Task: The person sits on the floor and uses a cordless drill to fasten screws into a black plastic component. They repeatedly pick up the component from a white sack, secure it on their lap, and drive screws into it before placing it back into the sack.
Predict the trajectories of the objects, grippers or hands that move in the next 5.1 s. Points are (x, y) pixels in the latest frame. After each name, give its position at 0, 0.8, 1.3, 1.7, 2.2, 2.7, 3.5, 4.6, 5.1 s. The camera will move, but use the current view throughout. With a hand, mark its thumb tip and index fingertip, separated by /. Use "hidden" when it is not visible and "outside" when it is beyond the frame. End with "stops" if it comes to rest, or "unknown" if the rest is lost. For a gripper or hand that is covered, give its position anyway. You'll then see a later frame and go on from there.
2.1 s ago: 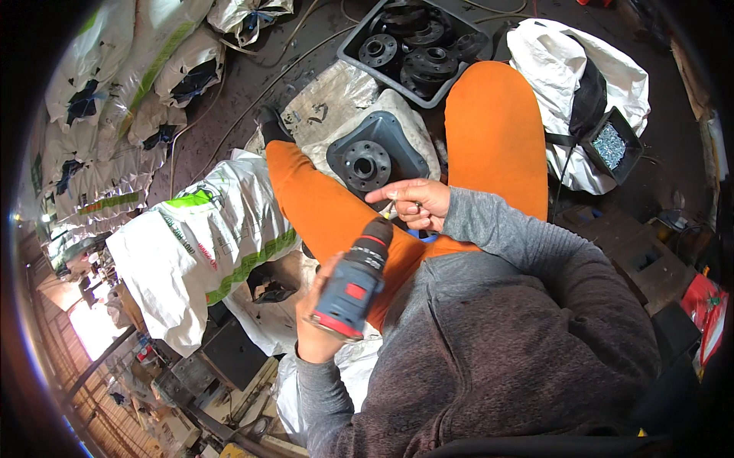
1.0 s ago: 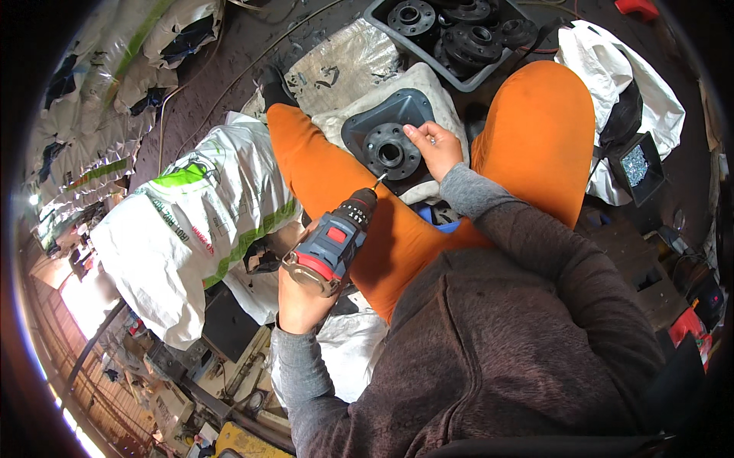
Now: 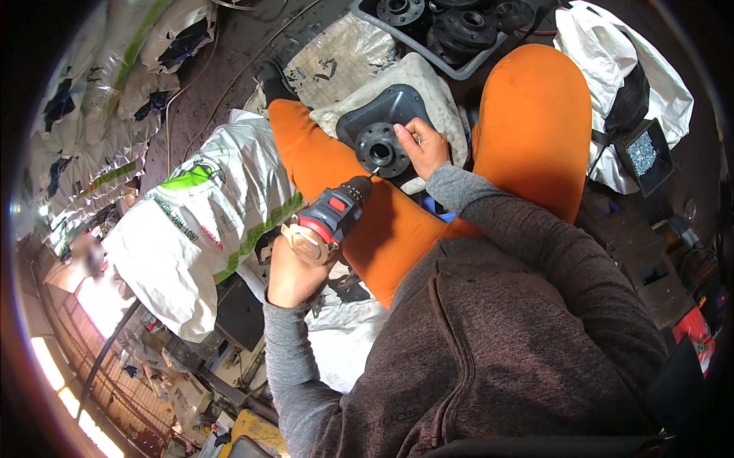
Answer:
grey and red cordless drill: (327, 218) (340, 214) (345, 252) (359, 255) (342, 254) (325, 260) (351, 223) (362, 206) (348, 236)
black plastic horn with round flange: (383, 131) (387, 131) (388, 133) (388, 133) (388, 133) (388, 133) (388, 133) (397, 123) (403, 137)
handful of silver screws: (416, 139) (414, 140) (425, 138) (418, 163) (417, 167) (397, 173) hidden hidden (422, 154)
left hand: (339, 249)/(329, 221) (348, 240)/(337, 202) (368, 270)/(365, 254) (380, 271)/(376, 257) (368, 275)/(360, 256) (352, 279)/(346, 266) (361, 253)/(354, 227) (371, 235)/(363, 207) (377, 257)/(373, 239)
right hand: (395, 129)/(406, 139) (390, 133)/(404, 146) (436, 100)/(437, 126) (431, 128)/(428, 150) (408, 149)/(382, 146) (399, 166)/(388, 164) (416, 131)/(411, 133) (392, 130)/(394, 130) (409, 137)/(387, 131)

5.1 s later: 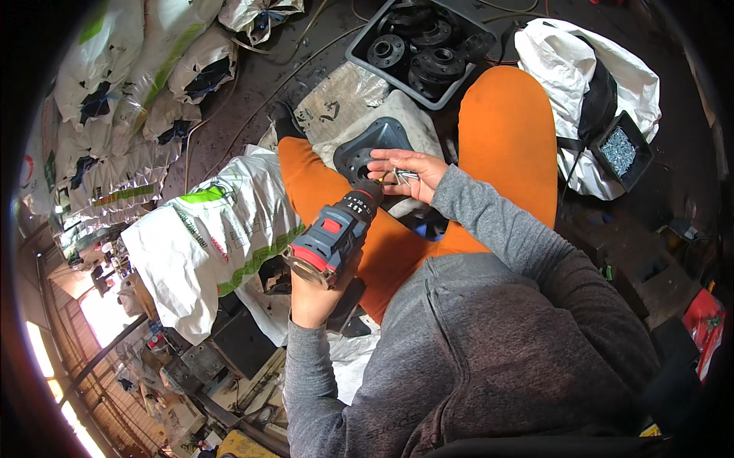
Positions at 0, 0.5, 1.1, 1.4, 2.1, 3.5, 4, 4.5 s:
grey and red cordless drill: (333, 235) (317, 240) (315, 247) (326, 257) (320, 206) (407, 270) (378, 279) (378, 279)
black plastic horn with round flange: (367, 143) (367, 143) (367, 143) (367, 143) (377, 144) (368, 151) (240, 310) hidden
handful of silver screws: (404, 175) (382, 178) (383, 186) (385, 204) hidden hidden hidden hidden
left hand: (357, 254)/(353, 237) (344, 257)/(341, 245) (338, 266)/(333, 250) (336, 277)/(332, 246) (331, 226)/(328, 203) (399, 290)/(388, 248) (268, 282)/(269, 280) (247, 287)/(242, 284)
right hand: (391, 159)/(374, 156) (382, 166)/(371, 178) (378, 172)/(378, 191) (373, 189)/(379, 208) (378, 165)/(382, 169) (398, 134)/(400, 135) (327, 167)/(321, 168) (413, 111)/(403, 105)

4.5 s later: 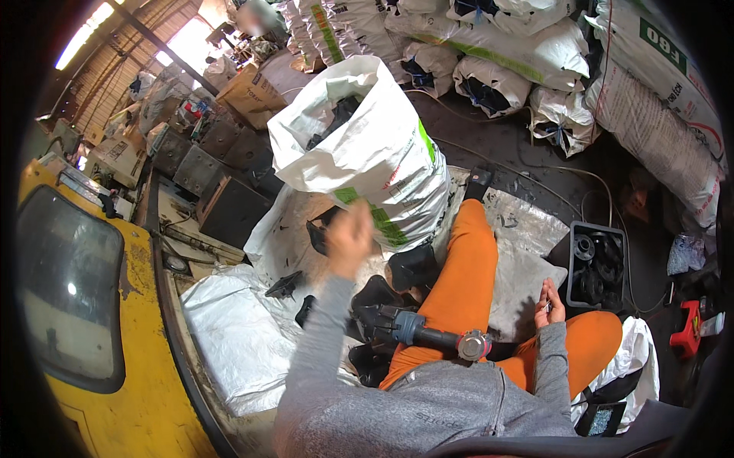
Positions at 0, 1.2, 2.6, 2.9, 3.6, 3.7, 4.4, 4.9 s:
grey and red cordless drill: (436, 339) (436, 339) (452, 344) (450, 343) (472, 304) (478, 302) (477, 310) (473, 308)
black plastic horn: hidden (504, 249) (516, 264) stops
left hand: (369, 222)/(365, 214) (516, 248)/(513, 216) (444, 346)/(460, 326) (441, 346)/(460, 326) (475, 327)/(494, 309) (479, 326)/(497, 310) (481, 331)/(496, 310) (473, 330)/(491, 300)
right hand: (555, 289)/(552, 279) (592, 275)/(597, 276) (518, 290)/(520, 290) (523, 290)/(522, 290) (532, 295)/(530, 278) (531, 296)/(530, 279) (523, 297)/(525, 281) (523, 297)/(525, 282)

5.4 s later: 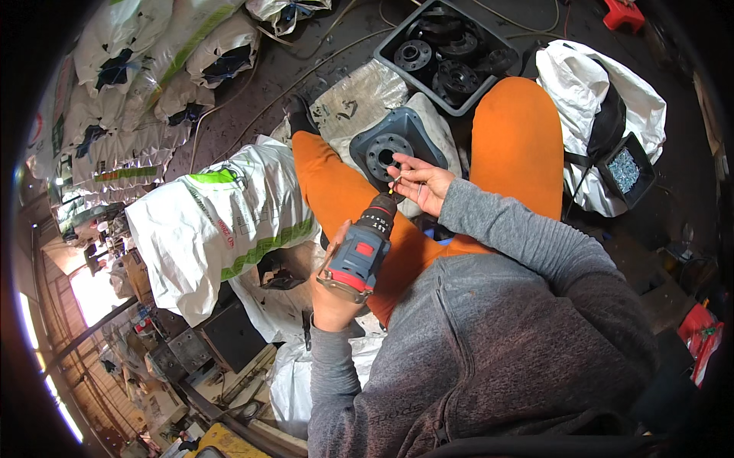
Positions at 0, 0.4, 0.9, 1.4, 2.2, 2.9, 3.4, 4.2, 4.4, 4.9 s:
grey and red cordless drill: (361, 252) (323, 237) (322, 196) (312, 180) (312, 176) (330, 175) (335, 188) (343, 231) (339, 227) (341, 232)
handful of silver screws: (407, 183) (429, 182) hidden hidden hidden hidden hidden (414, 162) (411, 167) (409, 172)
left hand: (372, 269)/(353, 228) (345, 250)/(342, 235) (331, 222)/(330, 198) (325, 207)/(324, 186) (325, 205)/(326, 185) (335, 196)/(338, 179) (354, 210)/(340, 192) (370, 244)/(365, 230) (367, 243)/(362, 226) (362, 253)/(358, 235)
right hand: (402, 171)/(394, 159) (414, 153)/(406, 152) (393, 152)/(399, 158) (381, 144)/(386, 155) (378, 148)/(383, 160) (396, 156)/(409, 163) (418, 133)/(418, 133) (408, 148)/(395, 140) (402, 153)/(388, 146) (399, 155)/(383, 151)

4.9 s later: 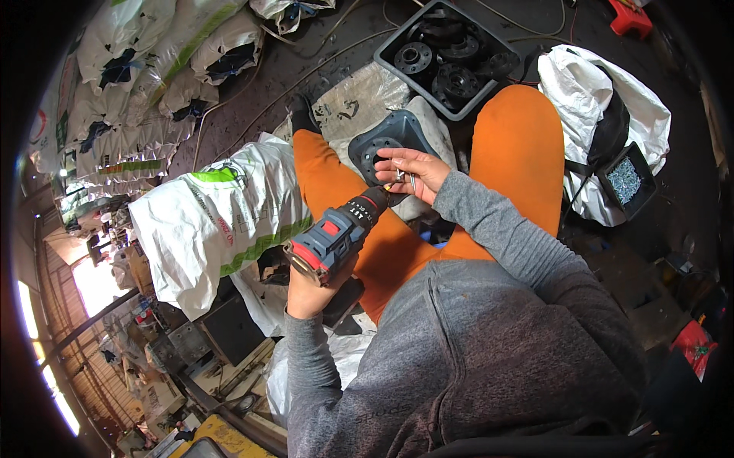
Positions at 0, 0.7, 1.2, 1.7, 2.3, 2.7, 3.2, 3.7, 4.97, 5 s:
grey and red cordless drill: (334, 236) (322, 248) (331, 245) (329, 209) (344, 208) (341, 206) (354, 234) (365, 230) (351, 201) (351, 200)
handful of silver screws: (405, 176) (408, 200) hidden hidden hidden hidden (423, 178) (416, 187) hidden hidden
left hand: (353, 256)/(350, 239) (346, 269)/(341, 253) (349, 265)/(346, 240) (338, 234)/(335, 214) (349, 229)/(347, 196) (346, 239)/(343, 220) (376, 257)/(372, 238) (381, 252)/(379, 232) (352, 225)/(354, 206) (351, 224)/(353, 205)
right hand: (395, 159)/(380, 154) (388, 179)/(385, 180) (403, 176)/(400, 187) (400, 154)/(403, 165) (400, 159)/(401, 170) (399, 156)/(398, 164) (415, 154)/(400, 147) (410, 158)/(402, 167) (399, 161)/(399, 173) (399, 162)/(398, 173)

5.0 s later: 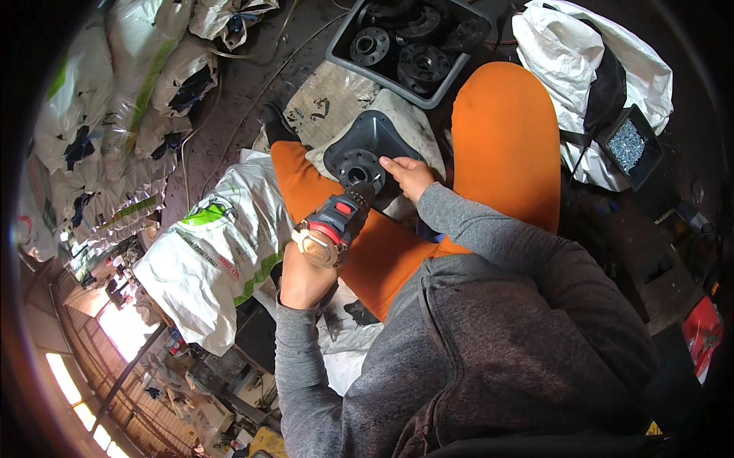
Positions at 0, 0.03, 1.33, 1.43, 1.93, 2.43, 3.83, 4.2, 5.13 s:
grey and red cordless drill: (334, 222) (334, 220) (349, 253) (347, 254) (330, 245) (320, 262) (312, 264) (321, 247) (310, 198)
handful of silver screws: hidden hidden (398, 172) (399, 172) (392, 190) (394, 188) (398, 200) hidden hidden
left hand: (340, 246)/(338, 227) (339, 245)/(337, 226) (367, 270)/(362, 250) (367, 272)/(362, 253) (354, 264)/(352, 249) (345, 280)/(343, 267) (335, 289)/(328, 272) (339, 267)/(333, 244) (319, 226)/(319, 203)
right hand: (379, 159)/(382, 169) (379, 159)/(382, 169) (396, 158)/(377, 141) (396, 162)/(375, 142) (380, 174)/(359, 169) (379, 171)/(362, 173) (369, 183)/(369, 185) (377, 160)/(376, 159) (371, 177)/(377, 178)

